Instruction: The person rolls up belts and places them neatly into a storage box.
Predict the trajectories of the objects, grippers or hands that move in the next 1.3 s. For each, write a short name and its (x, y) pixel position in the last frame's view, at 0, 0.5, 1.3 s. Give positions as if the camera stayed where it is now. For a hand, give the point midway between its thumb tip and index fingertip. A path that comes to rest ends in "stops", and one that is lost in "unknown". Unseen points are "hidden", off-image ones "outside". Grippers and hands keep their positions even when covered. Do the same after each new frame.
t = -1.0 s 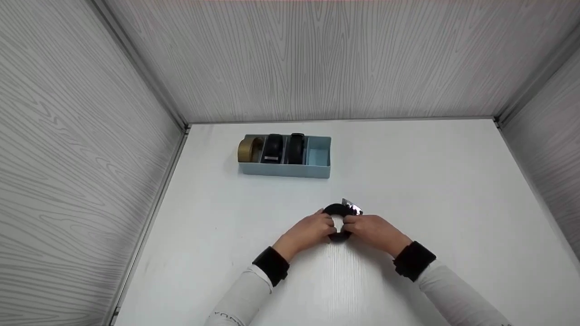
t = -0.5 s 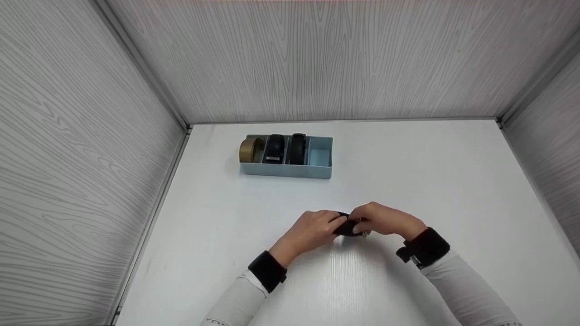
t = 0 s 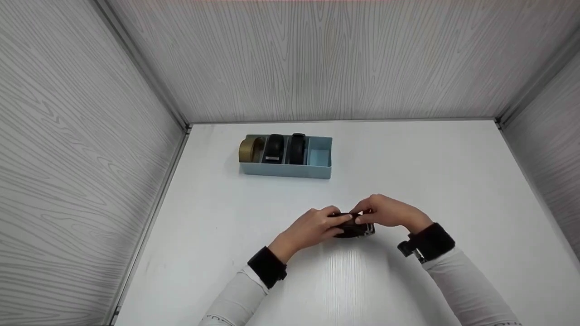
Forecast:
rolled black belt with silver buckle: (351, 225) (334, 195) (314, 157)
left hand: (343, 220) (326, 191) (307, 153)
right hand: (348, 214) (350, 190) (334, 175)

